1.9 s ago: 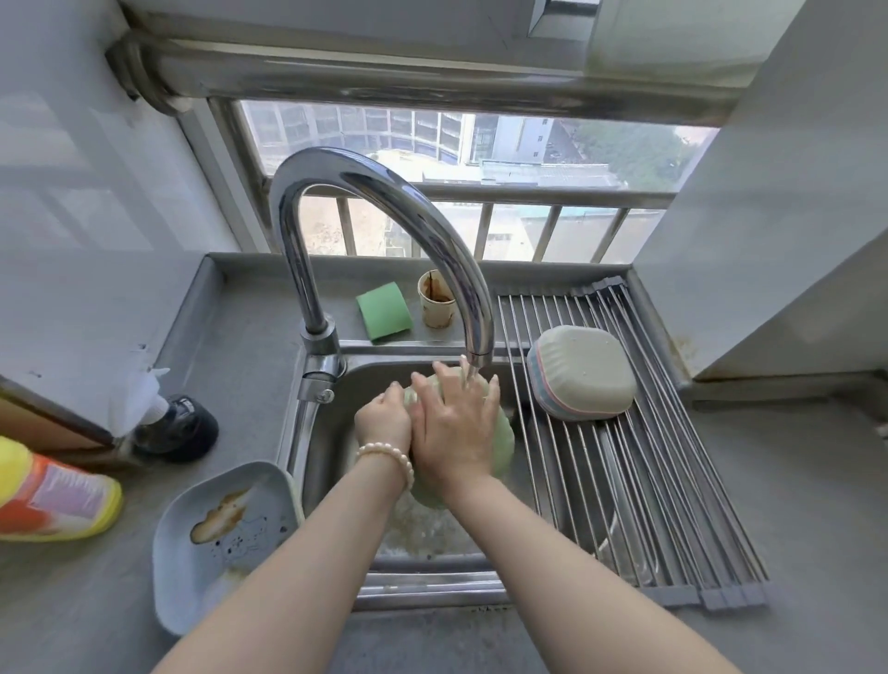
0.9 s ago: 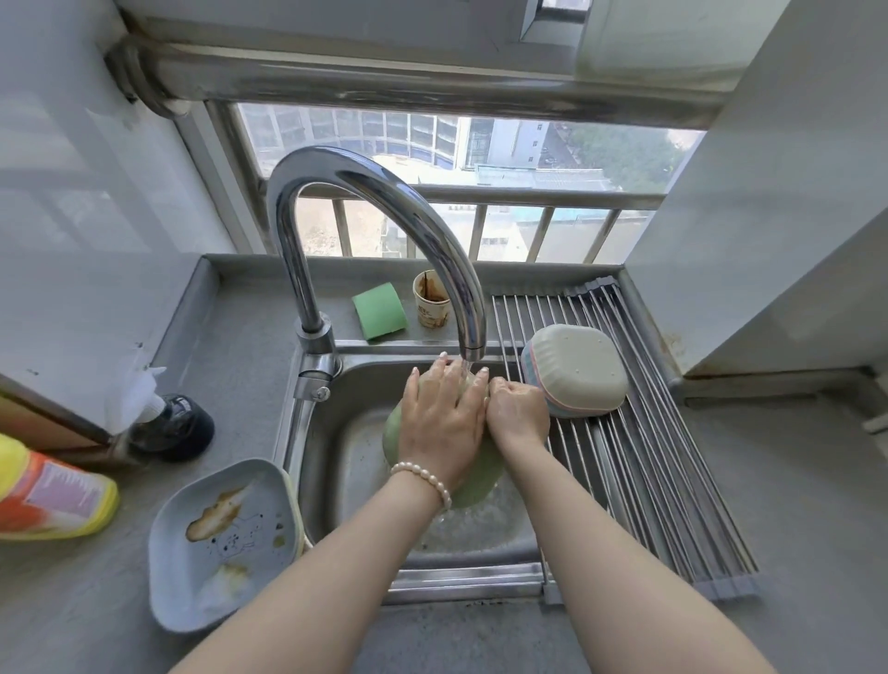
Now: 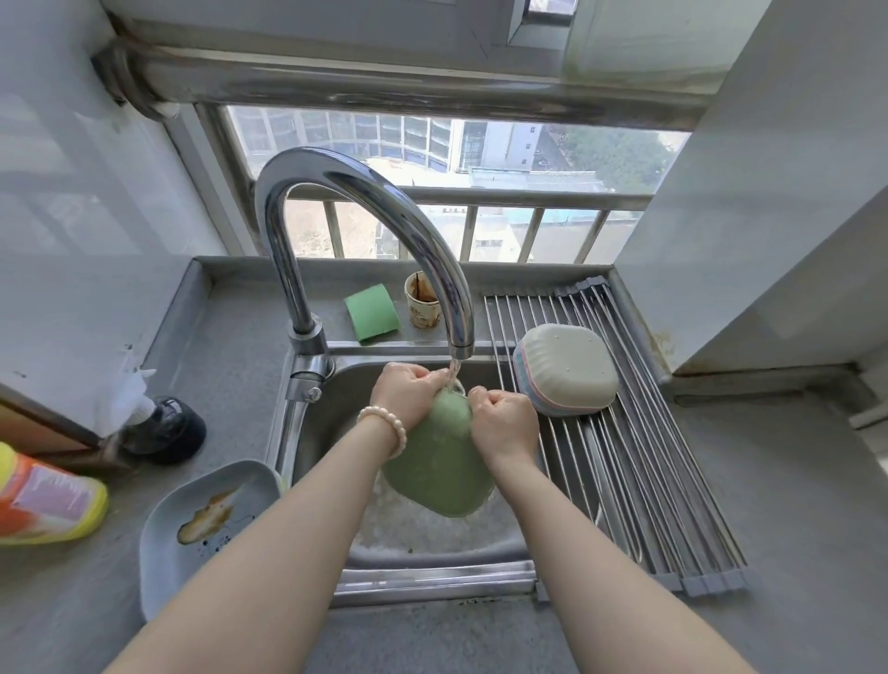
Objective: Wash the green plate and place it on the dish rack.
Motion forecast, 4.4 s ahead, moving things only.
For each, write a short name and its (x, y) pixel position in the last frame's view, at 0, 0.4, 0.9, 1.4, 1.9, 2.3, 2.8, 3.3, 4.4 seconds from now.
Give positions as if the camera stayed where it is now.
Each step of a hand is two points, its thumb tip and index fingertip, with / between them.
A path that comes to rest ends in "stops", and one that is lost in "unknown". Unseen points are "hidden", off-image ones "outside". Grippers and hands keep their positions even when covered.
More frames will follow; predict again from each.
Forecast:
green square plate: (440, 452) (443, 422) (434, 436) (455, 431) (439, 433) (427, 439) (456, 439) (452, 436) (441, 417)
left hand: (448, 366)/(440, 398) (431, 380)/(407, 389) (402, 369)/(415, 402) (469, 395)/(435, 371) (382, 368)/(404, 396) (387, 356)/(394, 393) (475, 404)/(443, 368) (429, 387)/(431, 414) (369, 387)/(411, 406)
right hand: (478, 390)/(491, 429) (492, 390)/(492, 404) (422, 375)/(436, 377) (492, 365)/(486, 385) (485, 373)/(487, 380) (421, 412)/(446, 382) (478, 391)/(473, 407) (509, 370)/(494, 424) (380, 457)/(377, 402)

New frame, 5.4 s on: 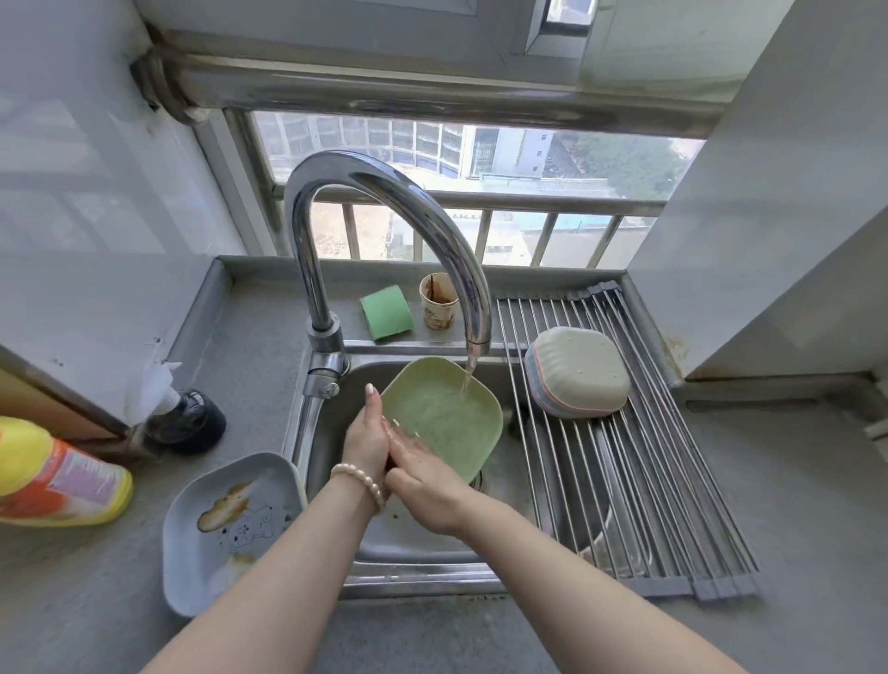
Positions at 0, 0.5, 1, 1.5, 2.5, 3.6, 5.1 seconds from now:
green square plate: (441, 420) (415, 431) (417, 403) (417, 424) (429, 412) (444, 424) (459, 436)
left hand: (377, 382)/(408, 403) (374, 365)/(363, 407) (429, 433)/(420, 414) (381, 422)/(387, 416) (409, 424)/(383, 401) (397, 410)/(423, 405) (434, 382)/(417, 422)
right hand: (383, 473)/(373, 414) (452, 497)/(441, 466) (454, 462)/(441, 462) (469, 479)/(464, 454) (423, 464)/(411, 466) (407, 433)/(442, 390) (507, 388)/(491, 406)

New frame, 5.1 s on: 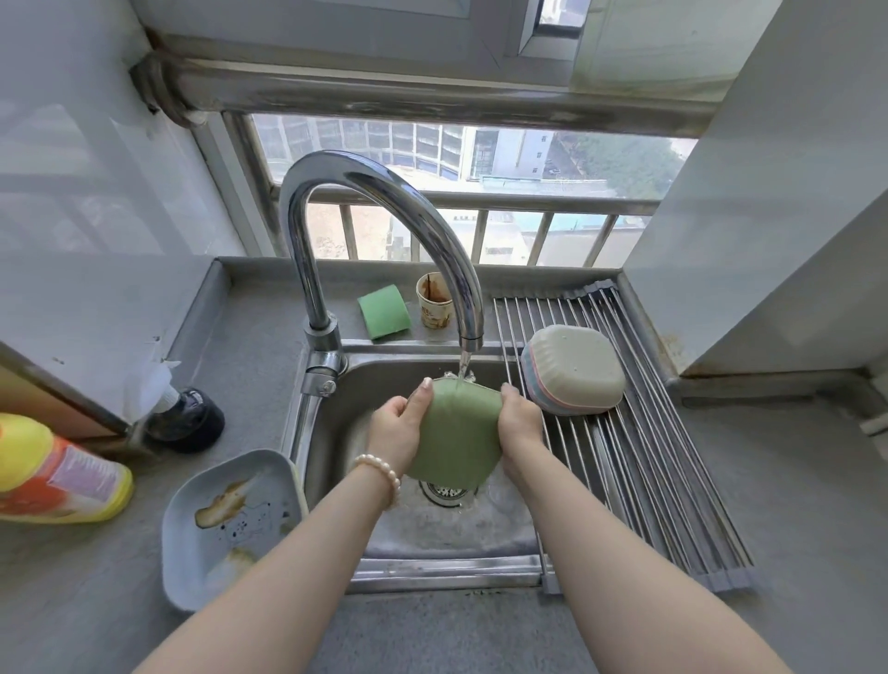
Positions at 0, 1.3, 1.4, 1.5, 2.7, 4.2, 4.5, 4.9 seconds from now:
green square plate: (454, 434) (439, 441) (450, 438) (453, 438) (438, 409) (447, 406) (459, 403) (456, 399)
left hand: (428, 380)/(411, 419) (484, 425)/(488, 387) (475, 412)/(472, 378) (470, 411)/(454, 378) (378, 389)/(388, 411) (383, 353)/(405, 374) (393, 358)/(411, 384) (393, 362)/(433, 370)
right hand: (501, 386)/(486, 404) (491, 400)/(484, 400) (491, 399)/(480, 402) (495, 401)/(487, 405) (421, 413)/(435, 377) (430, 442)/(441, 426) (421, 408)/(466, 364) (400, 416)/(400, 367)

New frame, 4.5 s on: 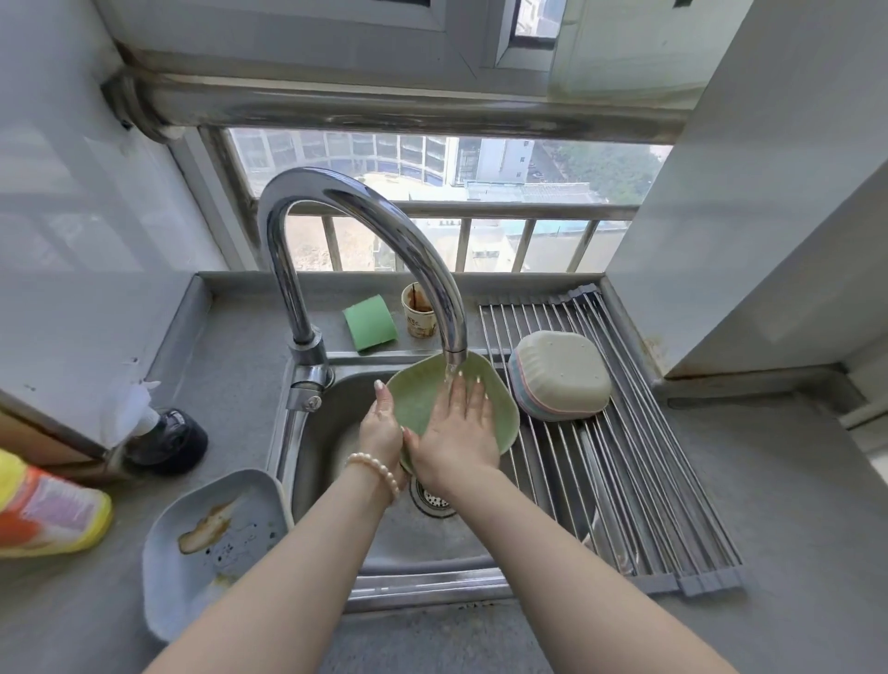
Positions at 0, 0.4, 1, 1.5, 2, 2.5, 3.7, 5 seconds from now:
green square plate: (450, 413) (446, 409) (416, 409) (426, 411) (428, 404) (417, 428) (455, 433) (455, 424)
left hand: (382, 370)/(401, 395) (382, 374)/(423, 380) (369, 341)/(367, 388) (394, 372)/(414, 398) (393, 379)/(374, 344) (396, 410)/(401, 398) (414, 423)/(417, 409) (375, 406)/(413, 412)
right hand: (411, 419)/(455, 374) (390, 428)/(389, 378) (425, 479)/(408, 457) (471, 469)/(457, 460) (432, 469)/(413, 458) (445, 482)/(439, 468) (494, 436)/(483, 411) (516, 407)/(484, 421)

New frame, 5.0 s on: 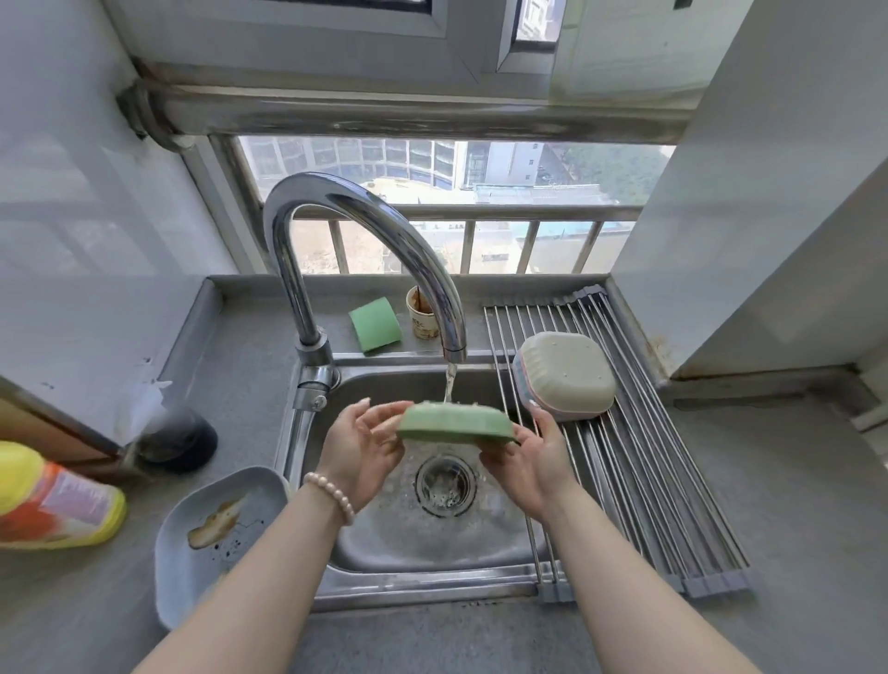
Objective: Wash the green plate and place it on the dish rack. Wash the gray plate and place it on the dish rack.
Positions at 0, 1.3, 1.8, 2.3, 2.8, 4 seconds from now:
green square plate: (457, 424) (439, 412) (514, 444) (575, 361) (578, 359) (550, 380)
left hand: (378, 405)/(415, 411) (425, 382)/(379, 361) (489, 431)/(462, 431) (553, 347)/(512, 321) (555, 365)/(527, 333) (224, 488)/(253, 476)
right hand: (517, 407)/(486, 421) (448, 367)/(475, 342) (511, 410)/(521, 425) (582, 351)/(603, 325) (581, 355)/(593, 331) (283, 541)/(304, 545)

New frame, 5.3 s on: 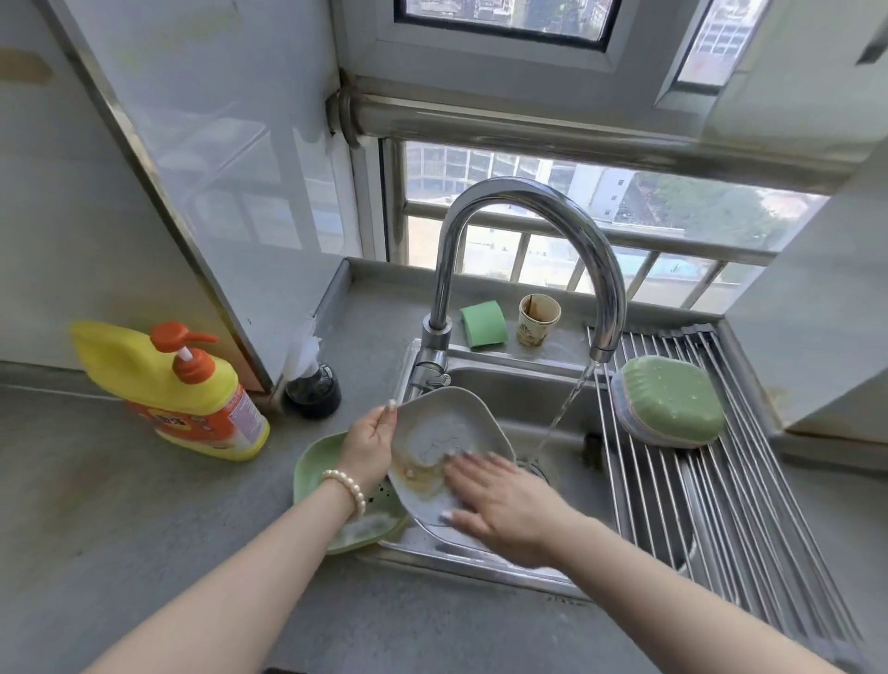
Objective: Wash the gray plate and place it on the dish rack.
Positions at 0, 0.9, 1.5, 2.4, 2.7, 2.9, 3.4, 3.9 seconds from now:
gray square plate: (450, 464) (474, 455) (463, 454) (457, 428) (450, 425) (450, 408) (443, 424) (449, 403)
left hand: (393, 401)/(404, 426) (412, 413)/(429, 433) (407, 404)/(416, 433) (398, 378)/(404, 410) (409, 378)/(409, 400) (447, 445)/(419, 406) (388, 403)/(407, 393) (453, 435)/(437, 409)
right hand: (444, 513)/(437, 450) (440, 482)/(458, 419) (396, 532)/(402, 463) (465, 515)/(453, 515) (504, 464)/(494, 465) (481, 478)/(466, 485) (463, 489)/(460, 495) (469, 476)/(461, 476)

